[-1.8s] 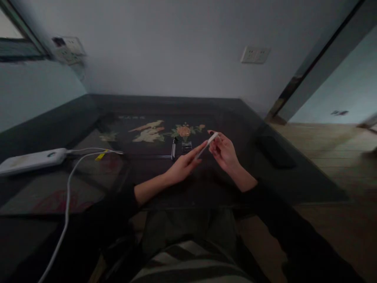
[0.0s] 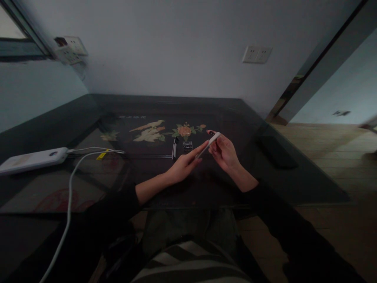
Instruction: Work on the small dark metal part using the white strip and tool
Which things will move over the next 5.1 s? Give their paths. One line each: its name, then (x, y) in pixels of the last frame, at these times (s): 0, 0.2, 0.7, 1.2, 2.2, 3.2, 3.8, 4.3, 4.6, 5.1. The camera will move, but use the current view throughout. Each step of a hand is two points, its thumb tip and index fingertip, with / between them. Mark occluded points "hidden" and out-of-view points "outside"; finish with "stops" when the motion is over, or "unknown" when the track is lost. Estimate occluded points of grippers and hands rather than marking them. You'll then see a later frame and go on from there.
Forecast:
white cleaning brush: (204, 148) (202, 145) (204, 147) (201, 146) (204, 148) (201, 147) (201, 147) (200, 146) (202, 147) (198, 153)
small dark razor cartridge: (214, 135) (213, 135) (213, 135) (214, 135) (213, 135) (214, 136) (214, 136) (214, 135) (215, 134) (222, 130)
left hand: (201, 160)/(206, 142) (198, 156)/(203, 139) (200, 159)/(205, 141) (199, 157)/(202, 139) (200, 160)/(206, 143) (198, 158)/(201, 141) (198, 158)/(201, 140) (198, 157)/(201, 140) (199, 159)/(203, 142) (193, 156)/(192, 161)
right hand: (216, 136)/(209, 133) (216, 136)/(210, 134) (216, 136)/(209, 133) (216, 136)/(211, 135) (216, 138)/(209, 133) (212, 138)/(213, 137) (212, 138)/(214, 136) (212, 138)/(213, 136) (216, 135)/(215, 132) (225, 128)/(220, 129)

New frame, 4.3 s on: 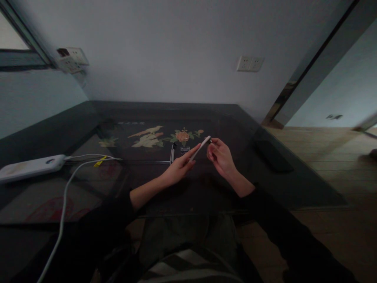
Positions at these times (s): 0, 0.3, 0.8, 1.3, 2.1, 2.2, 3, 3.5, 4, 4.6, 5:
white cleaning brush: (197, 152) (199, 153) (195, 159) (188, 165) (183, 168) stops
small dark razor cartridge: (210, 141) (212, 139) (218, 136) (215, 137) (195, 155) (194, 155) (194, 155) (193, 155) (193, 136) (188, 144) (186, 146)
left hand: (196, 163)/(198, 146) (196, 164)/(200, 147) (191, 162)/(190, 166) (186, 165)/(186, 167) (190, 161)/(191, 155) (191, 162)/(193, 158) (192, 158)/(189, 152) (192, 159)/(189, 154) (186, 154)/(187, 152) (194, 172)/(193, 158) (194, 172)/(193, 158)
right hand: (208, 144)/(210, 142) (213, 140)/(211, 138) (221, 134)/(216, 135) (216, 136)/(213, 136) (191, 161)/(193, 153) (190, 163)/(192, 156) (197, 153)/(197, 157) (194, 155)/(197, 160) (193, 135)/(195, 139) (188, 143)/(189, 145) (186, 145)/(187, 148)

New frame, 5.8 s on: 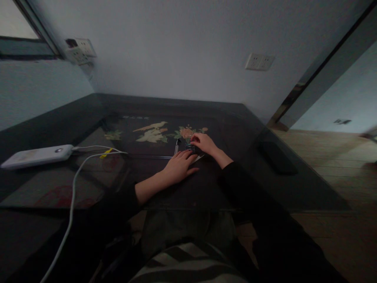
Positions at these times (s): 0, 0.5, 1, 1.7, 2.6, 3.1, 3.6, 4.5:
left hand: (198, 169)/(197, 156) (197, 169)/(196, 157) (197, 169)/(195, 157) (196, 169)/(196, 157) (193, 153)/(194, 148) (192, 146)/(190, 143) (192, 147)/(192, 144) (179, 151)/(174, 150)
right hand: (192, 143)/(191, 142) (190, 147)/(190, 146) (190, 147)/(191, 147) (190, 147)/(190, 147) (192, 151)/(197, 151) (199, 142)/(192, 145) (196, 145)/(188, 147) (191, 150)/(193, 141)

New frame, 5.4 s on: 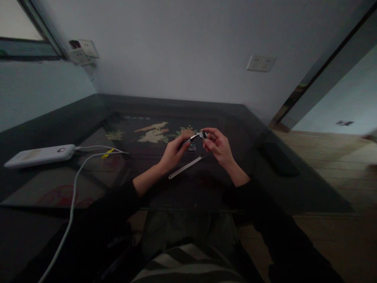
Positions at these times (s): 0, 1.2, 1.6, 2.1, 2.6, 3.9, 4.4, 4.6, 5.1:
left hand: (189, 143)/(192, 140) (189, 144)/(192, 140) (189, 144)/(192, 139) (189, 145)/(192, 140) (189, 146)/(193, 140) (188, 144)/(191, 140) (188, 145)/(192, 133) (187, 143)/(191, 132) (187, 145)/(194, 133)

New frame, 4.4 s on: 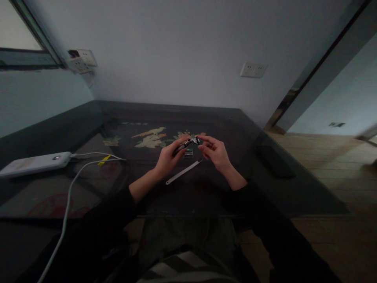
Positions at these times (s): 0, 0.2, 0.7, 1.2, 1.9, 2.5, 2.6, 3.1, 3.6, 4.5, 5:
left hand: (185, 150)/(188, 139) (183, 148)/(187, 137) (184, 150)/(191, 139) (185, 150)/(189, 145) stops

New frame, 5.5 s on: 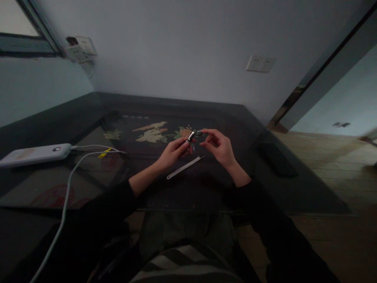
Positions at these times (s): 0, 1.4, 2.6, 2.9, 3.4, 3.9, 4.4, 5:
small dark razor cartridge: (199, 133) (200, 138) (200, 136) (198, 134) (206, 133) (222, 122) (217, 143) (216, 145)
black and chrome razor handle: (187, 142) (191, 145) (188, 144) (190, 146) (196, 147) (226, 139) (221, 152) (219, 156)
left hand: (190, 143)/(196, 142) (193, 147)/(198, 148) (193, 145)/(193, 145) (193, 144)/(190, 147) (195, 148)/(194, 156) (192, 159)/(186, 162) (191, 164)/(188, 159) (193, 167)/(194, 166)
right hand: (199, 144)/(200, 134) (202, 141)/(200, 141) (196, 147)/(196, 139) (195, 143)/(192, 142) (199, 138)/(198, 139) (222, 129)/(221, 133) (219, 145)/(221, 144) (216, 150)/(220, 146)

